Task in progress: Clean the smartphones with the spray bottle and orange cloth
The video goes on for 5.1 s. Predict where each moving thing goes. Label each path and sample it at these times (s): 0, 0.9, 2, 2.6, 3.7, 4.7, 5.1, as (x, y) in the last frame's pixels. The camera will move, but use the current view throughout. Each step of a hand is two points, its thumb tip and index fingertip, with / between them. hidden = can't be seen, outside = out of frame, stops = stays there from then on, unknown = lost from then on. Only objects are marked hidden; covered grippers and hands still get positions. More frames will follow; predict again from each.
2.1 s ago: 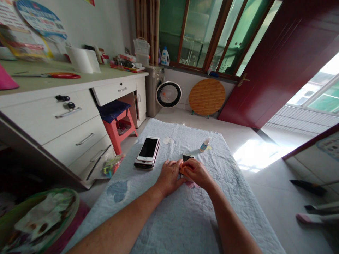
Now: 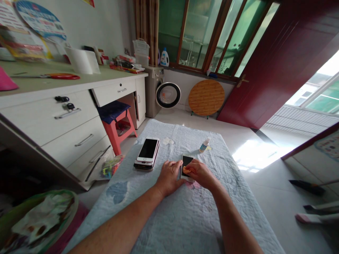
small orange cloth: (186, 169) (184, 155) hidden (191, 177) (191, 168) (191, 163) (184, 167)
right hand: (187, 172)/(184, 173) (185, 156)/(183, 155) (183, 175)/(181, 180) (193, 178)/(190, 180) (193, 169)/(189, 170) (193, 164)/(189, 163) (188, 170)/(182, 168)

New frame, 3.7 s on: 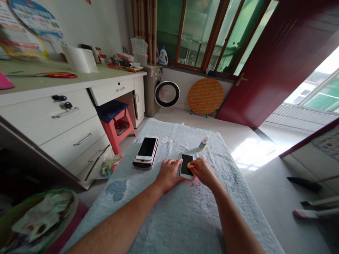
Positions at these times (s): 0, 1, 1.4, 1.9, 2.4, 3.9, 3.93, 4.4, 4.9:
small orange cloth: (190, 166) (190, 161) (183, 165) (184, 171) (191, 172) (196, 170) (196, 170) (196, 171) (194, 168)
right hand: (192, 167)/(188, 168) (191, 162)/(188, 161) (187, 168)/(181, 166) (186, 173)/(184, 176) (193, 174)/(191, 176) (197, 170)/(196, 170) (197, 170)/(195, 170) (197, 168)/(195, 169) (195, 167)/(193, 165)

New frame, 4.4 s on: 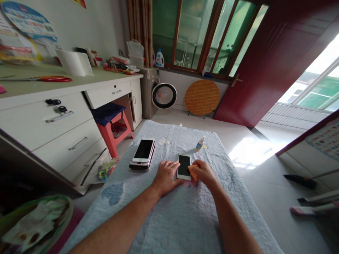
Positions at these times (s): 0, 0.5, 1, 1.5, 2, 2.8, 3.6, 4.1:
white smartphone: (184, 167) (182, 165) (179, 161) (181, 163) (182, 166) stops
small orange cloth: (193, 171) (191, 169) (188, 169) (191, 167) (188, 168) (188, 168) (183, 168) (187, 165)
left hand: (186, 182)/(182, 165) (185, 179)/(181, 165) (178, 169)/(179, 159) (181, 175)/(178, 158) (181, 178)/(180, 167) (186, 182)/(181, 166) stops
right hand: (194, 169)/(192, 169) (192, 168)/(190, 166) (189, 168)/(185, 164) (192, 166)/(190, 164) (190, 168)/(188, 165) (189, 168)/(187, 167) (186, 171)/(183, 172) (188, 165)/(186, 167)

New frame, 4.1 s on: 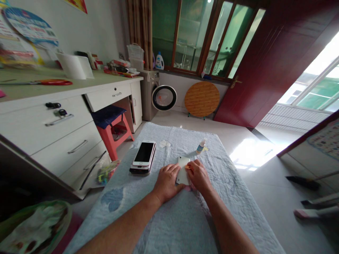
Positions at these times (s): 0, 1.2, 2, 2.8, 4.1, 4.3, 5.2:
small orange cloth: (188, 168) (190, 166) (183, 169) (181, 164) (180, 156) stops
right hand: (189, 169)/(187, 170) (191, 166)/(189, 168) (186, 171)/(181, 173) (185, 166)/(179, 167) (181, 156)/(178, 157) (183, 156)/(179, 156) (177, 166)/(175, 167)

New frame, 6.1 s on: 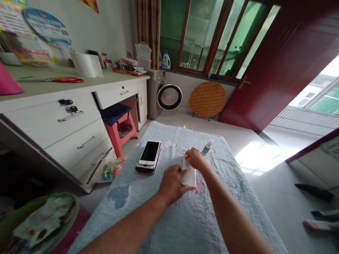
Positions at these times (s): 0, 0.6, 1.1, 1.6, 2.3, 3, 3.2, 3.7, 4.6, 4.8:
small orange cloth: (186, 156) (186, 159) (184, 159) (193, 158) (196, 177) (193, 174) (192, 163) (187, 179) (185, 175) (184, 181)
left hand: (191, 189)/(188, 173) (195, 190)/(189, 172) (193, 189)/(189, 172) (196, 189)/(189, 173) (193, 188)/(189, 172) (193, 189)/(189, 172) (194, 189)/(189, 173) (191, 185)/(186, 167) (190, 185)/(186, 163) (189, 186)/(186, 164)
right hand: (189, 157)/(185, 157) (187, 159)/(183, 159) (186, 160)/(182, 162) (195, 160)/(192, 158) (196, 175)/(195, 177) (195, 175)/(192, 176) (194, 165)/(191, 165) (190, 182)/(184, 184) (187, 175)/(181, 173) (187, 182)/(178, 182)

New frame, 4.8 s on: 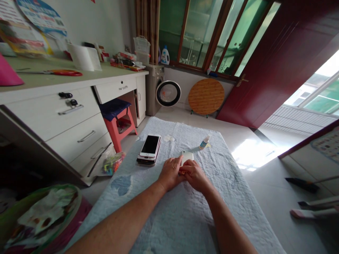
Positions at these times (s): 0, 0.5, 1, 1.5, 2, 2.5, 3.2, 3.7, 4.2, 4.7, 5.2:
small orange cloth: (183, 171) (189, 165) (189, 155) hidden hidden hidden (180, 170) (181, 173) (187, 176) (192, 176) (196, 180)
left hand: (187, 177)/(185, 157) (188, 177)/(184, 158) (187, 178)/(184, 158) (188, 177)/(181, 151) (183, 173)/(180, 150) (184, 176)/(180, 150) (181, 172)/(180, 151) (183, 174)/(183, 153) (182, 175)/(187, 164) (181, 170)/(186, 164) (182, 171)/(186, 164)
right hand: (185, 173)/(177, 173) (191, 166)/(186, 166) (190, 156)/(188, 157) (181, 156)/(179, 158) (179, 170)/(179, 172) (180, 160)/(179, 163) (180, 170)/(179, 174) (184, 174)/(178, 174) (188, 178)/(185, 178) (191, 179)/(190, 177) (192, 181)/(194, 180)

